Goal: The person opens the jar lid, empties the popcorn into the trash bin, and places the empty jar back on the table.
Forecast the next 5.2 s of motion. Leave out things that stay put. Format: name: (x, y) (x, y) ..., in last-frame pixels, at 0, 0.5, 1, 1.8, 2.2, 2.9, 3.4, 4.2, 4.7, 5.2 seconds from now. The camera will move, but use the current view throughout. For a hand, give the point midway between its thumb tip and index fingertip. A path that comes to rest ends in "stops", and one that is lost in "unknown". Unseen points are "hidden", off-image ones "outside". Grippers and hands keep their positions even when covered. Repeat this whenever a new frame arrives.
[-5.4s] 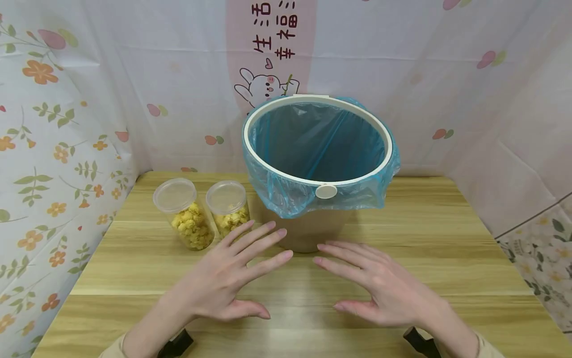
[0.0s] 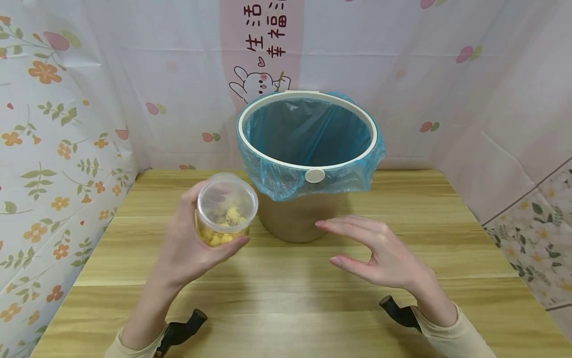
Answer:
clear plastic jar: (223, 217) (265, 233) (290, 246) (279, 249) (280, 249) (275, 247) stops
clear plastic jar lid: (228, 202) (279, 224) (321, 241) (328, 246) stops
yellow popcorn: (222, 227) (261, 241) (290, 251) (271, 252) (272, 252) (264, 249) stops
left hand: (233, 214) (280, 233) (315, 242) (321, 244) (319, 245) (316, 241) stops
right hand: (327, 242) (334, 241) (339, 240) (327, 244) (326, 248) (324, 246) (326, 250) (324, 244) (326, 248) (326, 243)

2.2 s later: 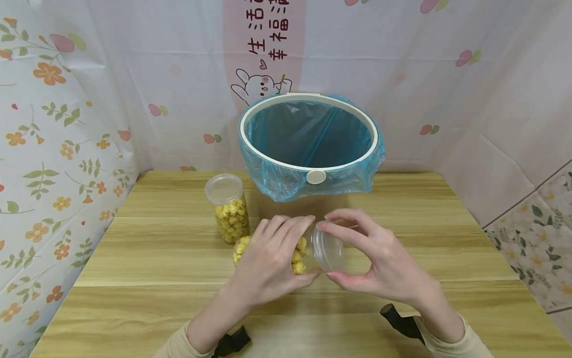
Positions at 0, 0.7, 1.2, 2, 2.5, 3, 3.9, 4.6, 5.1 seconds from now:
clear plastic jar lid: (328, 247) (326, 247) (325, 245) (323, 245) (324, 246) (326, 246) (327, 244) (345, 230) (343, 236)
right hand: (327, 249) (325, 246) (327, 250) (325, 244) (327, 248) (327, 243) (330, 252) (349, 229) (347, 237)

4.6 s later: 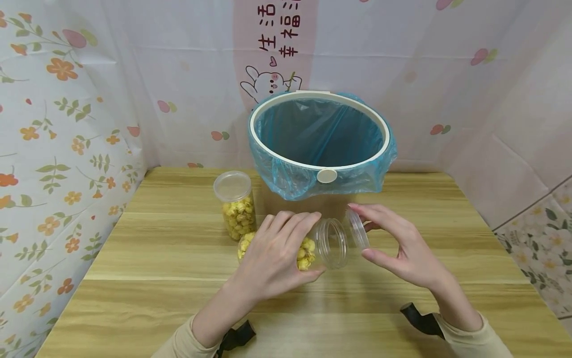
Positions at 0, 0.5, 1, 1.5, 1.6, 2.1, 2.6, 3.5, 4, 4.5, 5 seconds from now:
clear plastic jar lid: (357, 231) (353, 237) (359, 240) (366, 242) (367, 245) (368, 252) (369, 254) stops
right hand: (359, 229) (355, 237) (358, 242) (362, 244) (363, 245) (364, 252) (366, 256) (368, 240) (376, 213) (395, 185) (406, 161)

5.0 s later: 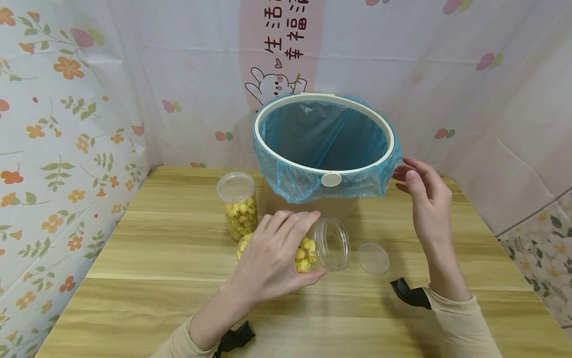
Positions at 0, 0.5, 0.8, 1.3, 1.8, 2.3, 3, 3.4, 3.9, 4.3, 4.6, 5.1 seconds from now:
clear plastic jar: (291, 248) (291, 248) (290, 246) (274, 234) (260, 221) (243, 190) (233, 137) (239, 107) (238, 94) (239, 84) (241, 80) (246, 77)
yellow popcorn: (277, 252) (277, 252) (278, 250) (271, 238) (261, 223) (243, 196) (233, 146) (240, 114) (228, 99) (224, 88) (226, 81) (273, 95)
left hand: (325, 244) (324, 244) (321, 241) (303, 227) (289, 212) (267, 183) (256, 133) (266, 103) (277, 89) (281, 89) (282, 92) (286, 93)
right hand: (410, 165) (405, 152) (399, 146) (392, 148) (388, 149) stops

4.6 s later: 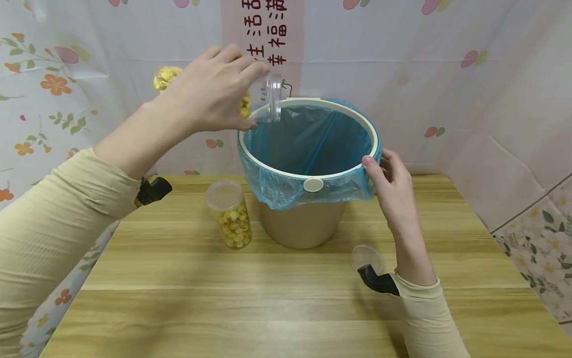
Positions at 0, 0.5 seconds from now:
yellow popcorn: (204, 92) (253, 103)

